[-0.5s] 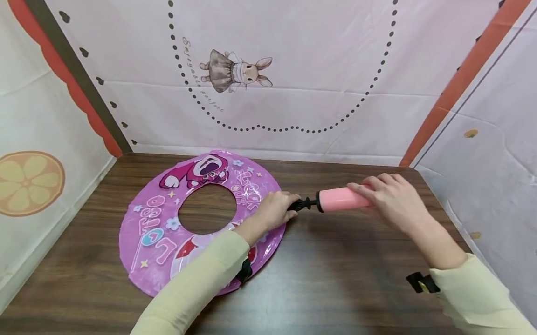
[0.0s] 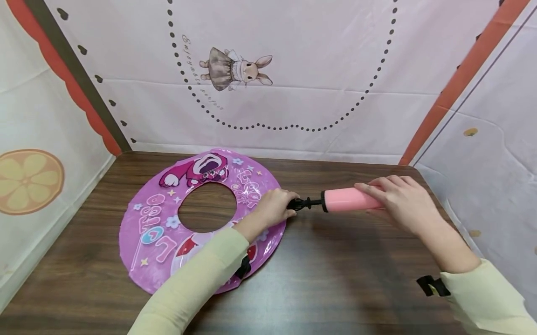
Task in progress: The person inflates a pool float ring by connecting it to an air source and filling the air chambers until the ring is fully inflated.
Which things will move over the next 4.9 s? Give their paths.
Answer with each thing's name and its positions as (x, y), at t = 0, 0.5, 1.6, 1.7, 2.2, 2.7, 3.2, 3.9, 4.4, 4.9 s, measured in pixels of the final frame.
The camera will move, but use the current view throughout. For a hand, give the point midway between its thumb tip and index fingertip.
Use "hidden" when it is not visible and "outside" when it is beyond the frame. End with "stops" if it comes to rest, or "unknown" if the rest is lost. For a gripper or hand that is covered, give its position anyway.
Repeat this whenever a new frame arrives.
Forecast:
pink hand air pump: (341, 200) (353, 197) (360, 195) (346, 197) (335, 200) (369, 193) (325, 198) (362, 194) (326, 200) (381, 193)
right hand: (362, 199) (379, 193) (381, 193) (371, 194) (354, 198) (384, 194) (341, 196) (381, 194) (341, 199) (400, 193)

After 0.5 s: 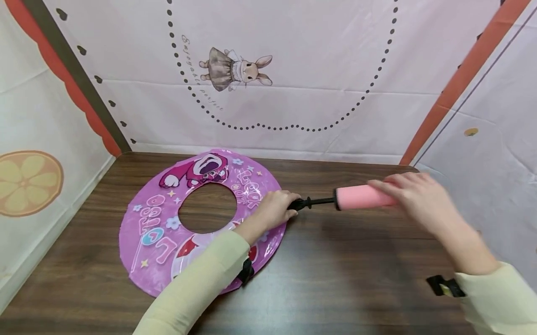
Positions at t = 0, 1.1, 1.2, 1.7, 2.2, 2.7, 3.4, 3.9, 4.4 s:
pink hand air pump: (354, 197) (361, 195) (347, 197) (336, 200) (370, 194) (326, 198) (362, 195) (327, 200) (382, 193)
right hand: (380, 194) (382, 194) (372, 194) (355, 199) (385, 194) (342, 196) (382, 194) (341, 199) (401, 193)

